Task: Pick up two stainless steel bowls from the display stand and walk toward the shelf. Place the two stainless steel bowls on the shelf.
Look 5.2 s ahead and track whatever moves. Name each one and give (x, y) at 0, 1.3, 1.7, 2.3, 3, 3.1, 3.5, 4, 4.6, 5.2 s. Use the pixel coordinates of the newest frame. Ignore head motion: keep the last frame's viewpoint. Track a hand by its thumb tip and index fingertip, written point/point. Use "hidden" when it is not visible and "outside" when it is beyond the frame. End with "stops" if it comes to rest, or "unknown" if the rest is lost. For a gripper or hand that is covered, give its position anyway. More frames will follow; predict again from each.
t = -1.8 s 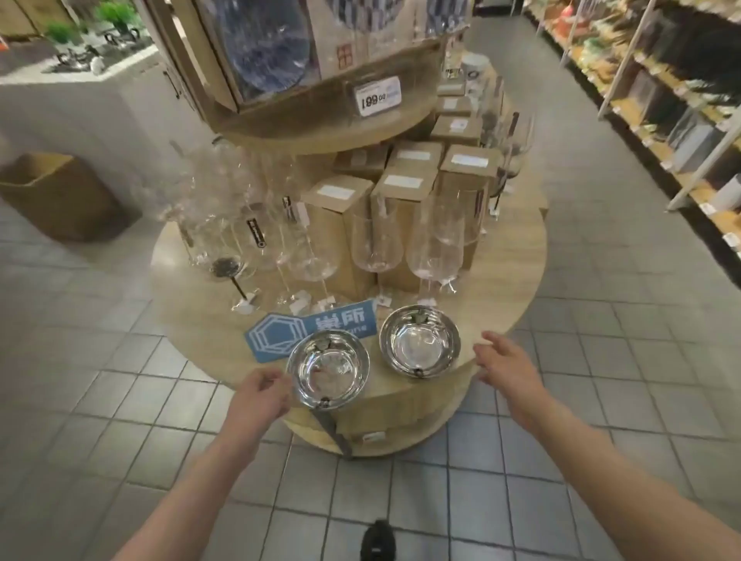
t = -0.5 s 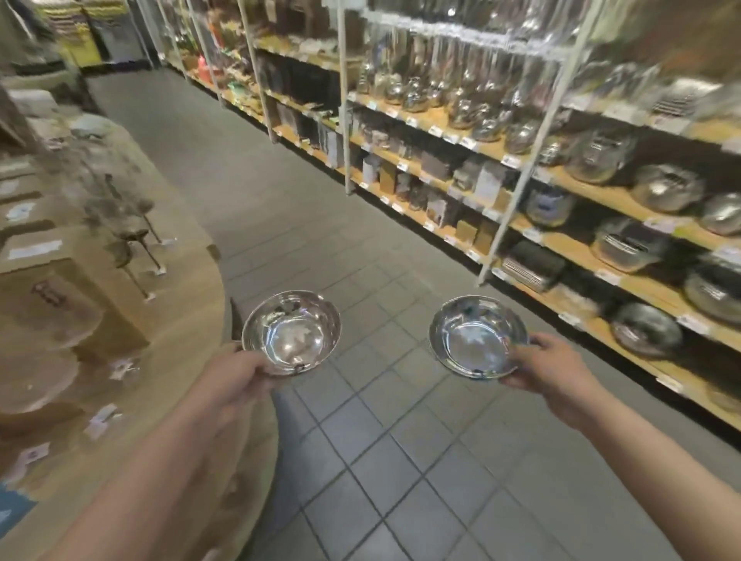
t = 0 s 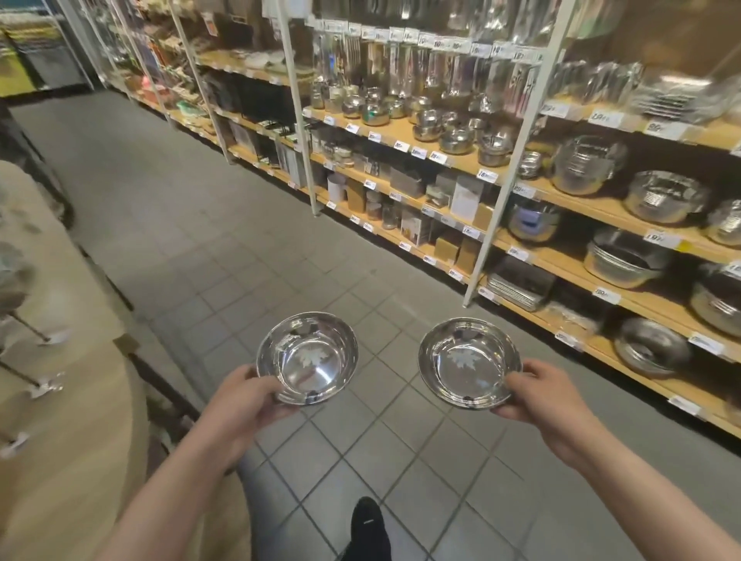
shiny wide-rimmed steel bowl: (307, 357) (290, 144) (290, 117) (332, 98) (397, 110) (398, 114) (398, 118) (395, 121) hidden hidden
shiny wide-rimmed steel bowl: (469, 362) (398, 134) (374, 113) (392, 99) (425, 94) (424, 95) (414, 99) (402, 118) stops
left hand: (289, 391)/(286, 374) (280, 156)/(280, 154) (279, 127)/(280, 125) (323, 105)/(325, 105) (392, 114)/(393, 116) (393, 118)/(394, 119) (392, 121)/(393, 122) (379, 118)/(383, 120) (387, 117)/(389, 120) (389, 121)/(389, 121)
right hand: (499, 382)/(494, 369) (413, 141)/(411, 139) (384, 120)/(384, 120) (398, 104)/(397, 105) (427, 96)/(429, 97) (426, 97)/(429, 98) (417, 101)/(417, 101) (406, 116)/(407, 120) (406, 120)/(402, 122) (401, 119)/(401, 118)

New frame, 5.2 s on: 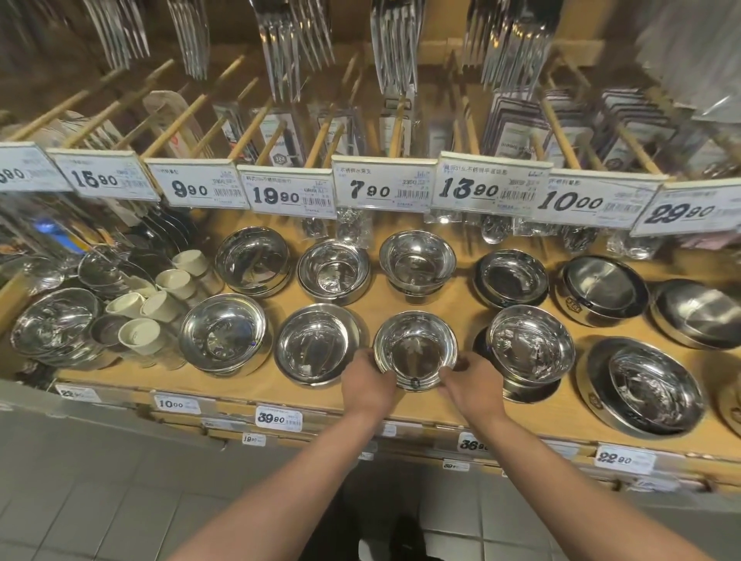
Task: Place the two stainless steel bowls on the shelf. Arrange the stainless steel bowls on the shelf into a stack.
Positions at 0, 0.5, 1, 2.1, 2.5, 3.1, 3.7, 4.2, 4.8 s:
shiny wide-rimmed steel bowl: (333, 270) (333, 270) (333, 270) (333, 281) (330, 279) (327, 273) (365, 332) (459, 329) (539, 322)
left hand: (389, 367)/(377, 355) (386, 373)/(379, 359) (342, 330)/(350, 327) (321, 284)/(310, 294) (321, 276)/(306, 288) (312, 269)/(303, 281) (339, 333)/(342, 331) (428, 338)/(430, 344) (501, 341)/(512, 340)
right hand: (438, 368)/(439, 368) (473, 377)/(467, 371) (623, 388)/(609, 379) (458, 341)/(446, 331) (453, 340)/(442, 330) (461, 348)/(445, 338) (509, 384)/(498, 374) (665, 403)/(650, 396) (717, 417)/(703, 412)

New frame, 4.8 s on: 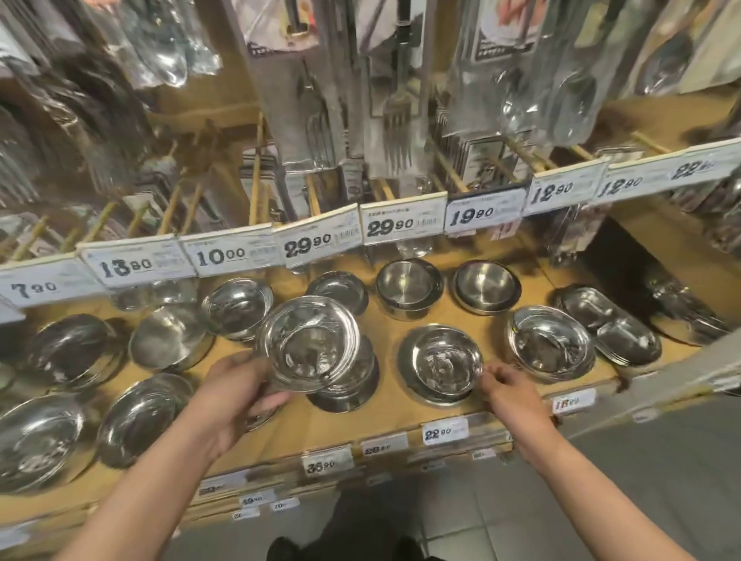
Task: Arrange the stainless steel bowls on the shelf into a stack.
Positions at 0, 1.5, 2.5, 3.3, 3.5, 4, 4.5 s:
shiny wide-rimmed steel bowl: (308, 342) (415, 329) (285, 350) (171, 391) (211, 389) (232, 385) (229, 398)
shiny wide-rimmed steel bowl: (550, 340) (546, 341) (428, 325) (288, 332) (292, 340) (275, 344) (255, 360)
left hand: (277, 370)/(284, 367) (386, 346)/(393, 344) (258, 378)/(266, 372) (151, 416)/(154, 405) (192, 398)/(194, 393) (204, 393)/(206, 384) (193, 394)/(200, 391)
right hand: (480, 374)/(469, 373) (554, 356)/(573, 377) (451, 327)/(446, 300) (304, 337)/(300, 321) (309, 338)/(306, 320) (295, 333)/(284, 316) (273, 341)/(267, 325)

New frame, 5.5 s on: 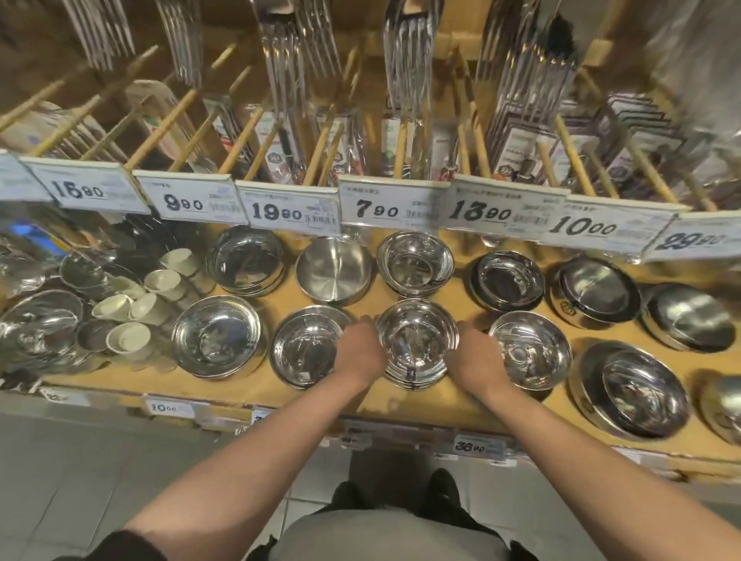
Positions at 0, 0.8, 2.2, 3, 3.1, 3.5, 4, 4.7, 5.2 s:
shiny wide-rimmed steel bowl: (217, 335) (217, 335) (219, 337) (315, 353) (350, 343) (409, 325) (415, 334) stops
left hand: (373, 346)/(369, 331) (375, 350)/(369, 335) (200, 359)/(188, 357) (278, 355)/(283, 352) (310, 338)/(316, 325) (377, 323)/(376, 317) (380, 333)/(388, 318) (371, 340)/(378, 318) (376, 330)/(373, 318)
right hand: (454, 350)/(453, 339) (451, 347)/(453, 337) (381, 347)/(369, 346) (387, 327)/(376, 321) (395, 324)/(387, 317) (444, 335)/(442, 329) (455, 344)/(453, 334) (457, 345)/(454, 335) (466, 347)/(462, 340)

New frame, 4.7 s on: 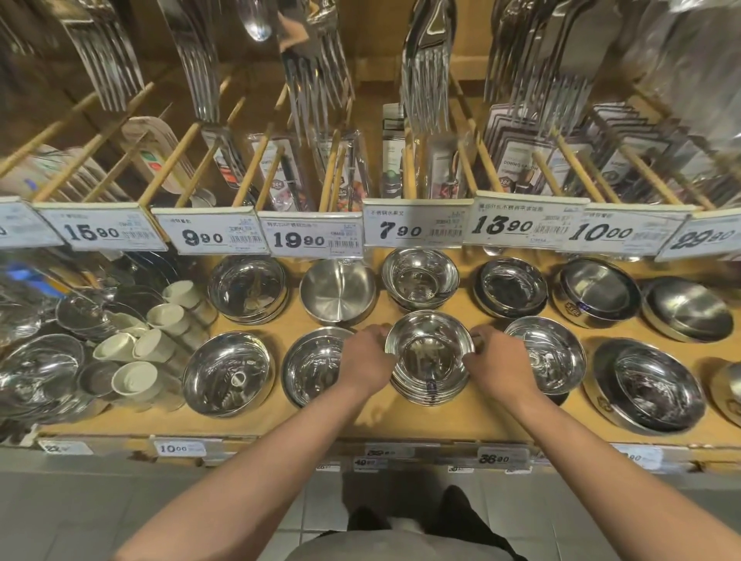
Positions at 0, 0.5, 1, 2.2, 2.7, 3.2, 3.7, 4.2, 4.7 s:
deep polished steel bowl: (655, 384) (655, 384) (655, 384) (644, 378) (643, 357) (515, 379) (457, 416) (448, 404) (446, 403)
left hand: (386, 358)/(390, 335) (391, 347)/(386, 335) (500, 343)/(510, 347) (636, 389)/(608, 363) (621, 372)/(621, 351) (485, 392)/(490, 390) (423, 449)/(436, 427) (410, 427)/(421, 403) (411, 425)/(413, 398)
right hand: (473, 355)/(468, 346) (483, 357)/(477, 351) (659, 377)/(646, 369) outside (735, 420)/(722, 421) (670, 383)/(661, 383) (584, 375)/(590, 372) (558, 369)/(553, 362) (567, 361)/(559, 349)

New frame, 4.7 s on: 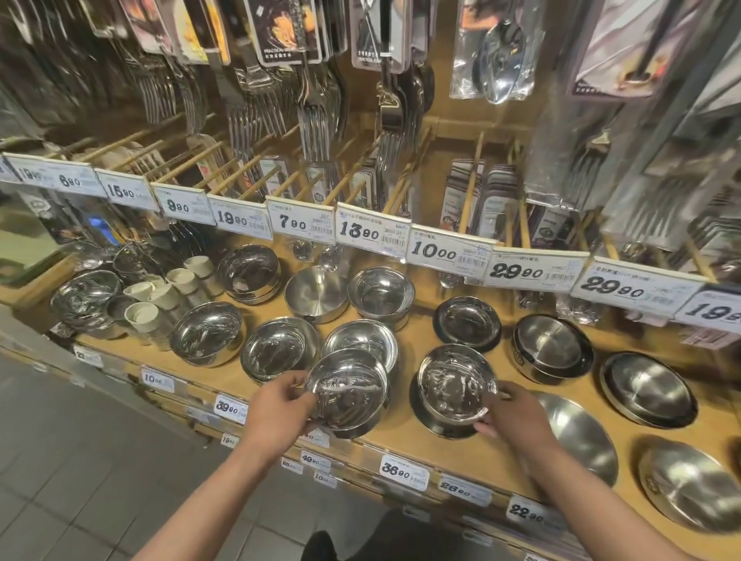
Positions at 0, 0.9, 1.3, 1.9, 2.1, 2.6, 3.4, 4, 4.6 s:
deep polished steel bowl: (346, 391) (450, 388) (456, 398) hidden hidden hidden hidden hidden hidden
deep polished steel bowl: (456, 384) (497, 359) (472, 371) (459, 375) (458, 375) (461, 378) (389, 337) (431, 365) (455, 384)
small brushed steel bowl: hidden hidden hidden hidden hidden hidden (449, 398) (540, 360) (692, 459)
left hand: (308, 397)/(316, 376) (416, 379)/(420, 373) (424, 376)/(419, 365) (429, 370)/(431, 370) (428, 370)/(427, 371) (427, 372)/(428, 374) (362, 356)/(371, 340) (404, 381)/(406, 366) (425, 392)/(423, 399)
right hand: (478, 393)/(482, 385) (530, 368)/(525, 366) (507, 375)/(498, 376) (485, 357)/(473, 356) (478, 377)/(474, 360) (480, 381)/(480, 362) (470, 404)/(487, 400) (568, 378)/(562, 387) (728, 483)/(721, 486)

